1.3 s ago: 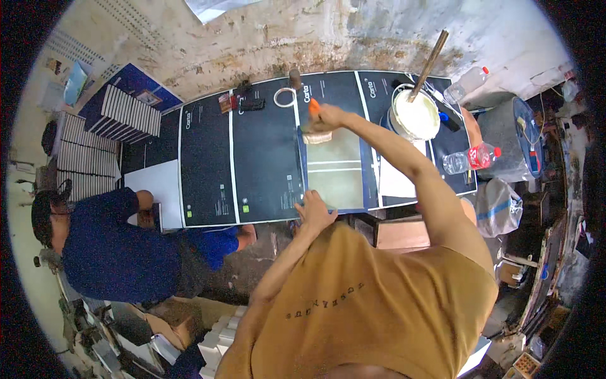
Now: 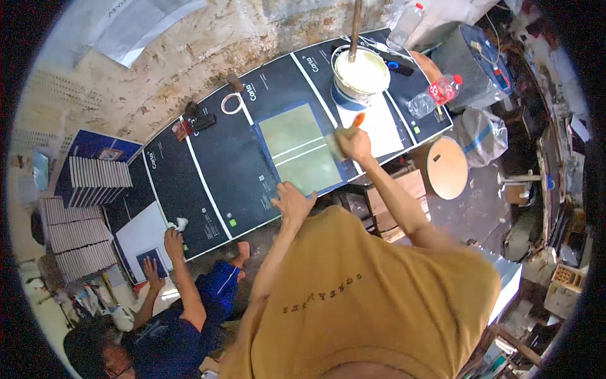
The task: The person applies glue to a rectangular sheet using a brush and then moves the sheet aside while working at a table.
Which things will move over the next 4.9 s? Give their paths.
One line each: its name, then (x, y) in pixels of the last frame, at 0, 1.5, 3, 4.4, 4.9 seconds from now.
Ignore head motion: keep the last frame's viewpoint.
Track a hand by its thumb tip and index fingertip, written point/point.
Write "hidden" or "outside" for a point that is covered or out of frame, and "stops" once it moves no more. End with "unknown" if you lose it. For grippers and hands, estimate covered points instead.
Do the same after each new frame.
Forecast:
wide glue brush with orange handle: (345, 136) (318, 182) (359, 197) (439, 185) (440, 68)
blue-edged book cover sheet: (300, 152) (289, 157) (295, 159) (222, 193) (207, 200)
left hand: (316, 192)/(290, 182) (269, 156)/(267, 160) (274, 159)/(273, 161) (205, 200)/(202, 199) (186, 228)/(188, 226)
right hand: (341, 133)/(347, 143) (324, 182)/(316, 175) (358, 201)/(352, 197) (443, 176)/(440, 176) (446, 69)/(444, 66)

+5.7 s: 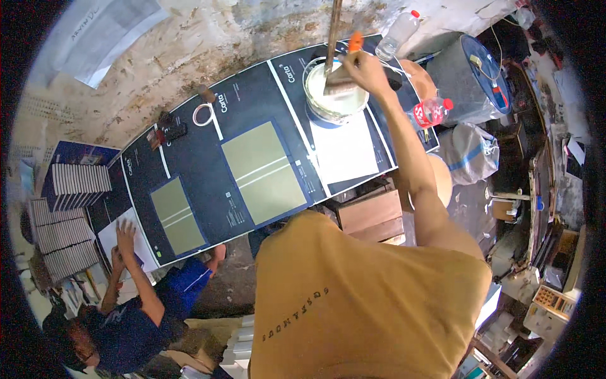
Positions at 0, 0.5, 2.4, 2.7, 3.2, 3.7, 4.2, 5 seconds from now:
wide glue brush with orange handle: (347, 68) (334, 59) (299, 205) (292, 180) (269, 161) (261, 130) (267, 99) (274, 145)
left hand: (232, 279)/(235, 280) (226, 231)/(217, 227) (268, 227)/(249, 192) stops
right hand: (340, 61)/(349, 66) (326, 54)/(334, 51) (297, 198)/(306, 198) (287, 180)/(296, 182) (268, 166)/(279, 166) (256, 131)/(259, 123) (254, 106)/(261, 100) (263, 148)/(276, 148)

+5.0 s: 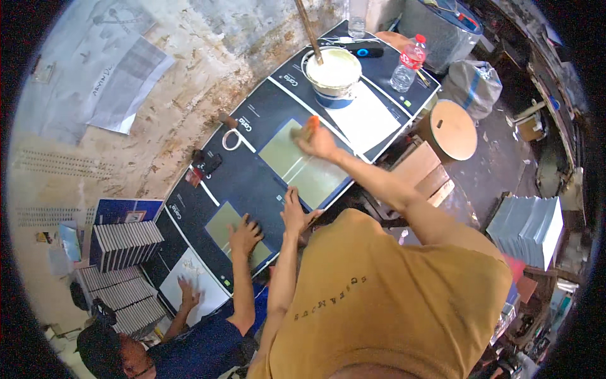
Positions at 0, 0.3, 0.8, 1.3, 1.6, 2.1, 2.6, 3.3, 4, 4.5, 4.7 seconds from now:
wide glue brush with orange handle: (307, 134) (354, 124) (356, 150) (358, 144) (342, 126) (289, 111) (253, 120) (264, 121) (265, 152) (263, 162) (249, 149)
left hand: (322, 211)/(295, 187) (323, 212)/(295, 187) (324, 210)/(296, 185) (323, 210)/(296, 185) (322, 210)/(297, 185) (315, 208)/(298, 187) (311, 202)/(297, 188) (310, 199)/(297, 188) (315, 202)/(299, 189) stops
right hand: (298, 138)/(309, 136) (337, 126)/(339, 125) (341, 151)/(351, 154) (342, 150)/(351, 150) (333, 134)/(338, 130) (282, 112)/(284, 106) (250, 133)/(252, 126) (265, 127)/(260, 123) (270, 153)/(267, 152) (265, 161)/(260, 160) (253, 157)/(247, 160)

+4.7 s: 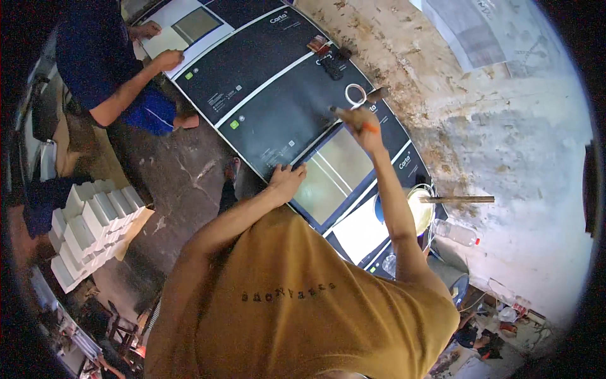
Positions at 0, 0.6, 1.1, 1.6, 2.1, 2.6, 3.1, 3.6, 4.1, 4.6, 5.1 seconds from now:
wide glue brush with orange handle: (354, 119) (355, 192) (319, 147) (289, 170) (286, 190) (293, 203) (273, 212) (286, 212) (306, 222) (317, 202) (335, 208)
left hand: (290, 184)/(303, 171) (347, 146)/(343, 142) (371, 157)/(350, 152) (367, 159)/(352, 147) stops
right hand: (344, 123)/(342, 116) (347, 188)/(350, 182) (316, 149)/(318, 141) (296, 174)/(297, 165) (289, 189)/(290, 175) (289, 203)/(294, 191) (280, 214)/(282, 200) (290, 213)/(290, 205) (302, 222)/(301, 213) (312, 200)/(312, 186) (331, 204)/(327, 194)

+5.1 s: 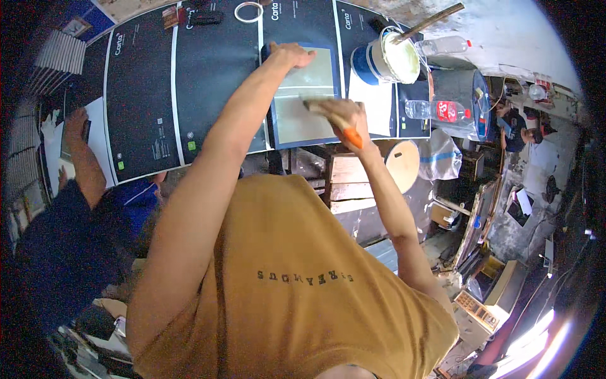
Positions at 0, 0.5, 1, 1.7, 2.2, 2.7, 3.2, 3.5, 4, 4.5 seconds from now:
wide glue brush with orange handle: (335, 119) (348, 112) (350, 111) (373, 107) (369, 91) (375, 104) (378, 134) (339, 121) (332, 77) (311, 54)
left hand: (314, 53)/(298, 52) (318, 51)/(300, 51) (314, 50)/(290, 49) (283, 126)/(276, 95) (277, 138)/(273, 106) (279, 137)/(273, 104) (280, 137)/(273, 104) (278, 138)/(271, 104) (292, 147)/(290, 116) (304, 145)/(292, 116)
right hand: (329, 120)/(318, 115) (339, 116)/(326, 109) (346, 122)/(336, 114) (366, 98)/(366, 98) (365, 76)/(359, 88) (368, 90)/(363, 101) (369, 118)/(362, 129) (337, 117)/(339, 121) (333, 75)/(335, 69) (305, 49)/(308, 47)

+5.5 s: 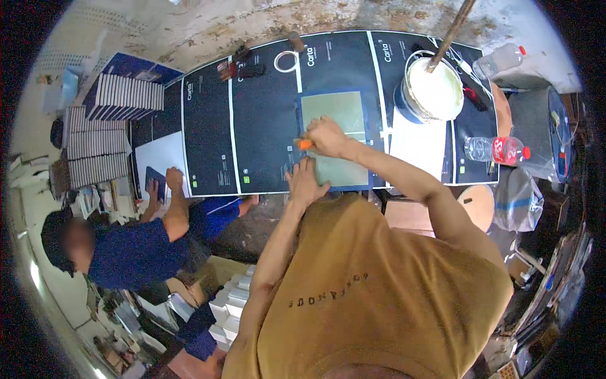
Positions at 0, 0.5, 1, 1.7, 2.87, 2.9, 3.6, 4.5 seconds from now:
wide glue brush with orange handle: (307, 140) (406, 130) (305, 127) (309, 176) (353, 188) (367, 192) (395, 121) (294, 57)
blue-edged book cover sheet: (335, 138) (335, 138) (340, 139) (339, 139) (332, 143) (332, 143) (323, 147) (324, 144)
left hand: (327, 184)/(313, 160) (327, 181)/(315, 158) (335, 92)/(321, 92) (343, 97)/(329, 94) (310, 185)/(305, 164) (309, 185)/(304, 164) (293, 139)/(289, 140) (322, 190)/(311, 171)
right hand: (311, 141)/(305, 137) (394, 121)/(397, 128) (306, 134)/(300, 124) (308, 177)/(303, 169) (344, 178)/(353, 189) (357, 182)/(364, 194) (385, 113)/(390, 113) (291, 80)/(302, 74)

